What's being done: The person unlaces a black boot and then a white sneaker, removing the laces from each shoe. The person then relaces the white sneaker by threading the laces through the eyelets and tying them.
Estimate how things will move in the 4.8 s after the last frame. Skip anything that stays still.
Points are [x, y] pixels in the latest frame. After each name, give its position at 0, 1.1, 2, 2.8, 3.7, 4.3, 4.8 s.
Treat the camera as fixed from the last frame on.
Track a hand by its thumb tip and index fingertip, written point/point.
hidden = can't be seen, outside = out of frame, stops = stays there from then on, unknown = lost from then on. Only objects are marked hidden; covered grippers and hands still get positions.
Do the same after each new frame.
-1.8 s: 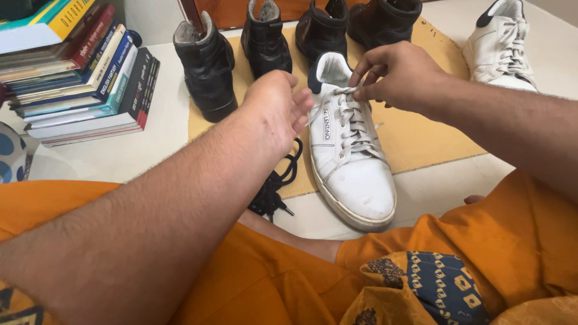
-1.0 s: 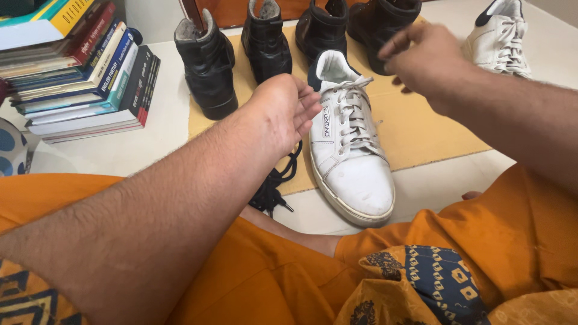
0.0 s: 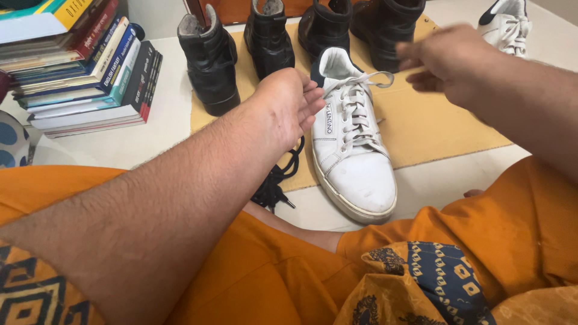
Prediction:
left hand: [304, 84]/[316, 86] [303, 87]/[313, 91] [306, 83]/[319, 87] [330, 92]/[346, 94] [302, 78]/[288, 90] [302, 71]/[295, 79] [316, 73]/[312, 84]
right hand: [401, 47]/[405, 56] [433, 77]/[427, 86] [400, 74]/[399, 77] [348, 81]/[353, 82] [370, 84]/[379, 84] [354, 88]/[364, 81] [354, 84]/[352, 77]

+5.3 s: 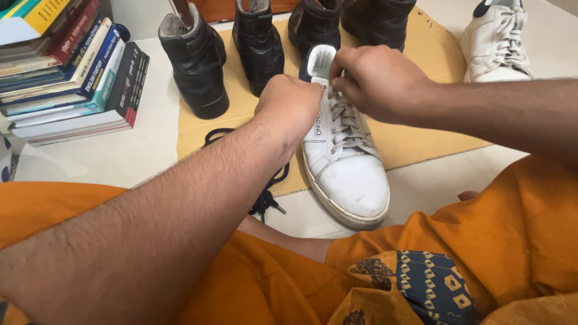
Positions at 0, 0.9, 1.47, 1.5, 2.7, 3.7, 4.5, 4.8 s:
left hand: [317, 92]/[317, 101] [339, 122]/[346, 98] [343, 94]/[335, 93] [342, 94]/[336, 95] [342, 96]/[337, 110] [337, 79]/[333, 105] [304, 69]/[319, 71] [293, 73]/[301, 72]
right hand: [339, 84]/[340, 77] [387, 137]/[387, 125] [395, 119]/[402, 111] [396, 118]/[403, 109] [387, 124]/[386, 115] stops

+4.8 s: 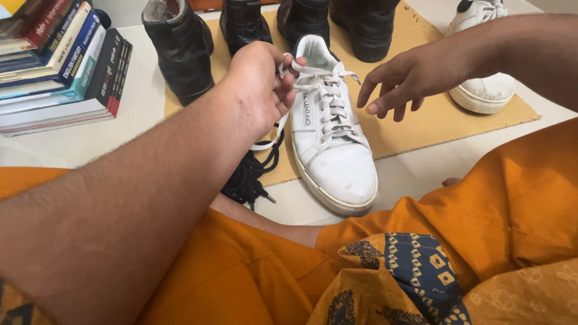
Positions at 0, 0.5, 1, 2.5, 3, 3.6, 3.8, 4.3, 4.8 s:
left hand: [278, 61]/[286, 60] [309, 89]/[301, 88] [301, 98]/[302, 93] [261, 49]/[260, 73] [285, 157]/[263, 150] [305, 123]/[266, 131] [308, 121]/[274, 121] [308, 122]/[273, 123] [311, 125]/[273, 129]
right hand: [369, 112]/[369, 101] [367, 114]/[365, 104] [363, 117]/[363, 109] [344, 72]/[351, 68] [325, 89]/[322, 75] [337, 70]/[336, 76] [347, 67]/[344, 74] [359, 52]/[360, 56] [334, 74]/[337, 69]

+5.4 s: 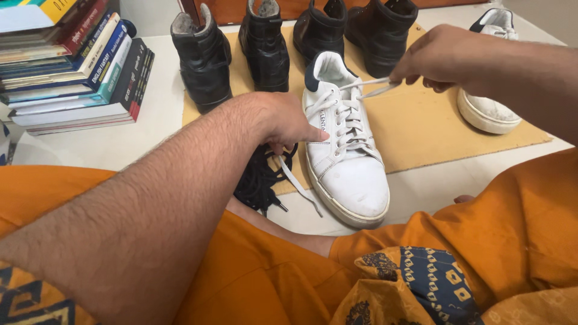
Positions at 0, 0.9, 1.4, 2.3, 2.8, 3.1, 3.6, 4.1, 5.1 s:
left hand: [327, 139]/[287, 140] [328, 143]/[292, 133] [330, 142]/[289, 138] [327, 129]/[291, 130] [330, 131]/[293, 133] [328, 121]/[293, 128] [339, 135]/[325, 141] [305, 116]/[304, 123] [321, 116]/[301, 131]
right hand: [394, 78]/[396, 81] [343, 98]/[339, 92] [364, 73]/[367, 71] [355, 92]/[356, 74] [351, 86]/[354, 84] [354, 81]/[359, 81] [359, 88]/[354, 91] [397, 70]/[394, 79] [349, 102]/[349, 98]

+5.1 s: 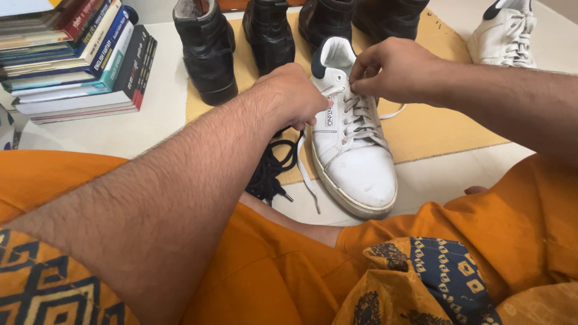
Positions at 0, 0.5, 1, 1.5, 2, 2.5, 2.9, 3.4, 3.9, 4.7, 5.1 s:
white shoelace: [357, 114] [361, 110] [360, 111] [361, 112] [366, 106] [359, 113] [360, 111] [369, 105] [362, 112] [369, 106] [374, 103]
left hand: [330, 105]/[308, 121] [333, 105]/[309, 119] [334, 113]/[311, 124] [336, 113]/[311, 122] [335, 114]/[310, 125] [336, 113]/[312, 117] [335, 115]/[311, 120] [334, 118]/[311, 122] [336, 120]/[306, 124] [333, 131]/[307, 119] [334, 97]/[309, 90]
right hand: [358, 91]/[358, 87] [372, 78]/[373, 87] [365, 69]/[367, 66] [365, 87]/[365, 81] [401, 67]/[403, 75] [358, 93]/[359, 83] [364, 85]/[363, 82] [409, 64]/[407, 72] [359, 91]/[357, 83] [389, 71]/[394, 75] [414, 69]/[422, 71]

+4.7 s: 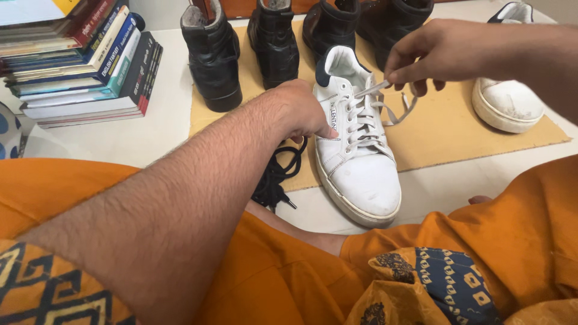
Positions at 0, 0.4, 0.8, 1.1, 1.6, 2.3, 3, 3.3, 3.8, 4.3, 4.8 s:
white shoelace: [372, 115] [377, 112] [381, 114] [383, 112] [383, 127] [377, 128] [374, 128] [371, 129] stops
left hand: [336, 139]/[310, 126] [338, 106]/[312, 98] [335, 107]/[309, 96] [358, 113]/[348, 108] [365, 132]/[358, 95] [361, 128]/[356, 93] [356, 99]/[346, 114] [363, 111]/[340, 115] [354, 93]/[344, 90] [324, 110]/[304, 101] [357, 94]/[346, 96]
right hand: [392, 80]/[396, 85] [417, 78]/[424, 80] [438, 90]/[446, 90] [461, 83]/[468, 80] [385, 74]/[393, 79] [375, 75]/[373, 84] [373, 81]/[373, 86] [377, 84]/[374, 86] [374, 84]/[374, 85] stops

